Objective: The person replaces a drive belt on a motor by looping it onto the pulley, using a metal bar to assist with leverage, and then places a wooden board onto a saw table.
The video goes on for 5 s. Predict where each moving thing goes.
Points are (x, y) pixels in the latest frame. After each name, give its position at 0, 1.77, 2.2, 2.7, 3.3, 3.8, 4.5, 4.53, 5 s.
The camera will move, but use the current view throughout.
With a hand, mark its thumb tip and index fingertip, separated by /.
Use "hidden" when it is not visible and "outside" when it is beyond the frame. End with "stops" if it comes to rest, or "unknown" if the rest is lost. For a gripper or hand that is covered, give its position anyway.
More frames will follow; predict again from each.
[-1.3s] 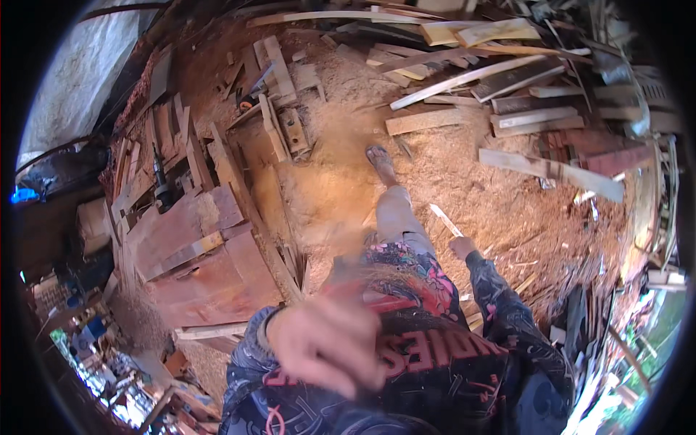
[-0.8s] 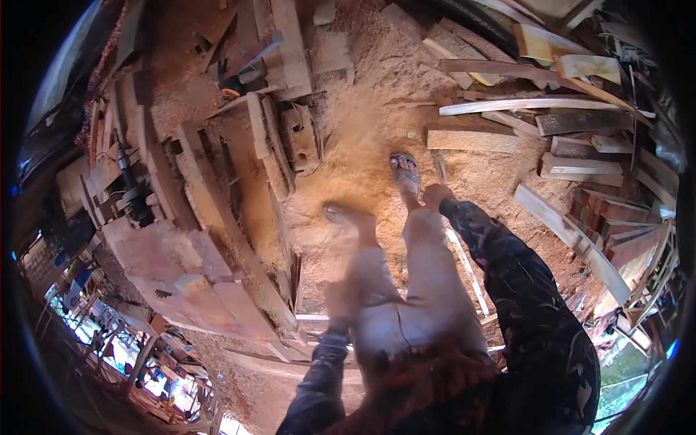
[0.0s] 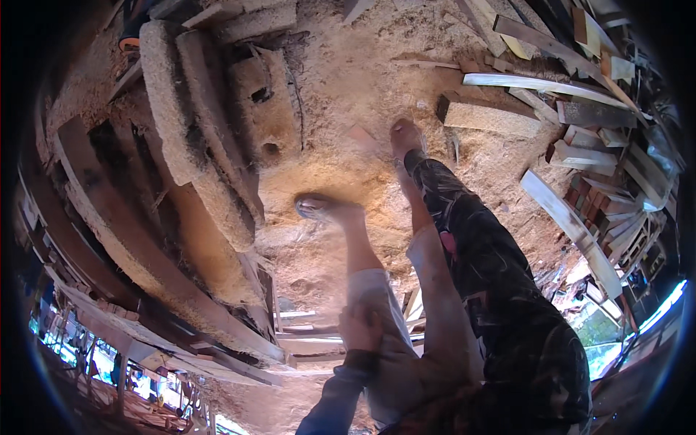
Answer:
small flat wooden block: (360, 138) (366, 54) (322, 57) (443, 11) hidden hidden hidden hidden hidden
left hand: (374, 315)/(367, 309) (357, 297)/(347, 290) (356, 297)/(347, 290) (107, 346)/(108, 338) (86, 301)/(85, 307) stops
right hand: (392, 129)/(393, 127) (374, 62)/(373, 62) (327, 54)/(326, 50) (445, 47)/(453, 39) unknown

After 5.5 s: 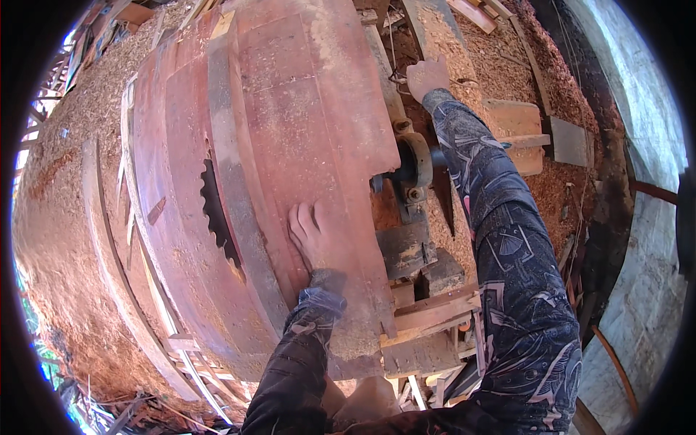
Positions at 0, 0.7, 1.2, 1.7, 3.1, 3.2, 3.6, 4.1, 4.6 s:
right hand: (413, 73)/(417, 78) (415, 74)/(415, 78) (410, 74)/(411, 77) (411, 75)/(412, 79) outside outside outside/(302, 434) outside outside

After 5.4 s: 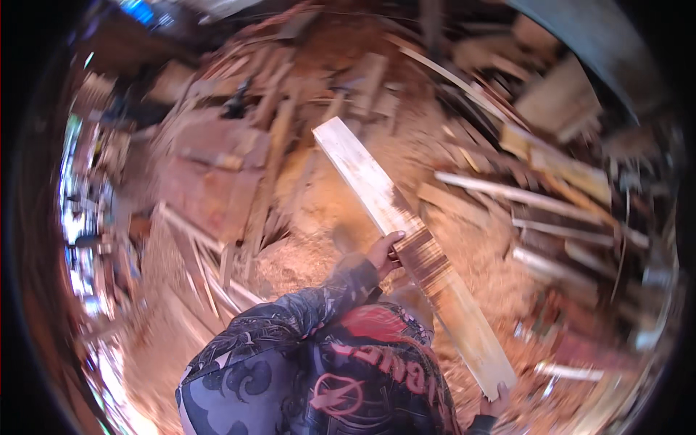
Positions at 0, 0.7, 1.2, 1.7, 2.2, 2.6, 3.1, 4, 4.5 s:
long pale wooden board with a brown patch: (419, 248) (292, 198) (288, 199) (278, 197) (263, 183) (254, 181) (252, 170) (245, 169) (239, 171)
left hand: (397, 233)/(404, 237) (253, 183)/(250, 198) (247, 185)/(243, 196) (236, 180)/(232, 192) (245, 175)/(230, 180) (233, 174)/(221, 179) (228, 168)/(216, 174) (218, 169)/(207, 174) (219, 169)/(205, 173)
right hand: (501, 386)/(504, 374) (393, 219)/(382, 223) (375, 211)/(365, 217) (364, 209)/(351, 215) (338, 205)/(334, 211) (317, 197)/(312, 204) (309, 190)/(308, 197) (301, 184)/(293, 193) (282, 188)/(279, 194)

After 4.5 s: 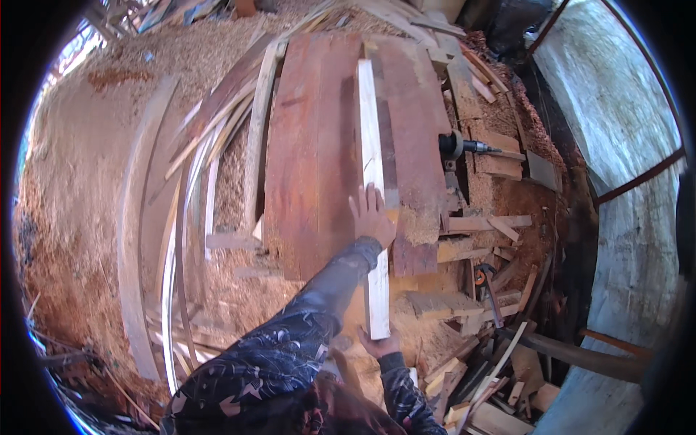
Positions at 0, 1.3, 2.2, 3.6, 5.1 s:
long pale wooden board with a brown patch: (374, 194) (300, 226) (313, 192) stops
small flat wooden block: hidden hidden hidden (455, 393) (446, 368)
left hand: (388, 219)/(375, 191) (290, 245)/(301, 244) (273, 299)/(271, 297) (347, 356)/(345, 349) (336, 367)/(334, 360)
right hand: (383, 323)/(372, 317) (380, 425)/(378, 424) (351, 418)/(345, 416) (437, 392)/(436, 392) (438, 379)/(436, 377)

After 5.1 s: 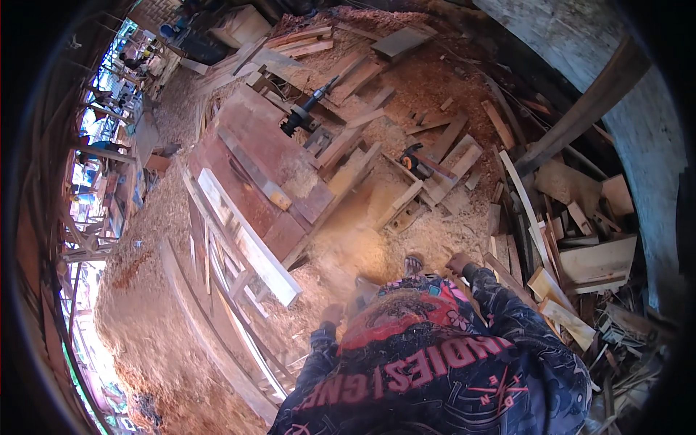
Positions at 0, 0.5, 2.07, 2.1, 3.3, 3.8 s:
small flat wooden block: (450, 253) (448, 248) hidden hidden hidden (192, 316)
left hand: (347, 312)/(344, 308) (349, 309)/(352, 310) (346, 378)/(350, 377) (346, 374)/(350, 374) (273, 372)/(278, 377) (195, 320)/(197, 322)
right hand: (450, 268)/(450, 268) (453, 261)/(456, 263) (322, 327)/(330, 323) (322, 325)/(331, 321) (323, 324)/(329, 322) (231, 285)/(234, 282)

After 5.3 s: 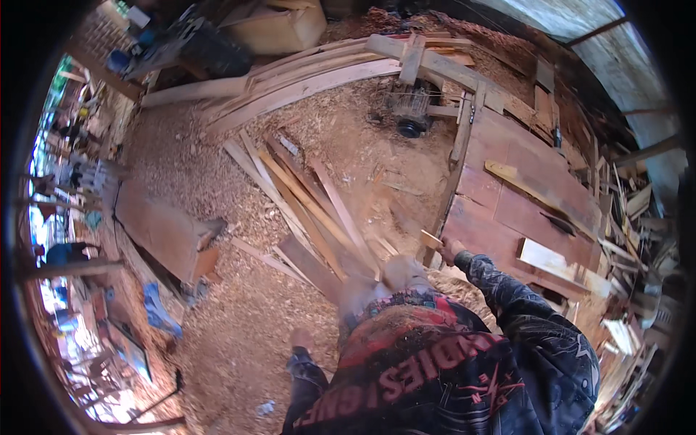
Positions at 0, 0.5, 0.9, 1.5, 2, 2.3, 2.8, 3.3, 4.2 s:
small flat wooden block: (432, 240) (405, 246) (409, 157) (423, 166) (408, 163) (416, 161) (414, 160) (413, 191) (381, 157)
left hand: (305, 327)/(306, 331) (274, 255)/(277, 257) (272, 165)/(273, 167) outside outside outside (387, 46)/(377, 47) (321, 87)/(312, 91) (312, 112)/(312, 108)
right hand: (438, 246)/(441, 248) (407, 250)/(409, 259) (412, 160)/(414, 166) (424, 170)/(425, 176) (409, 167)/(408, 174) (416, 166)/(415, 171) (414, 167)/(413, 171) (410, 195)/(408, 200) (384, 160)/(384, 167)

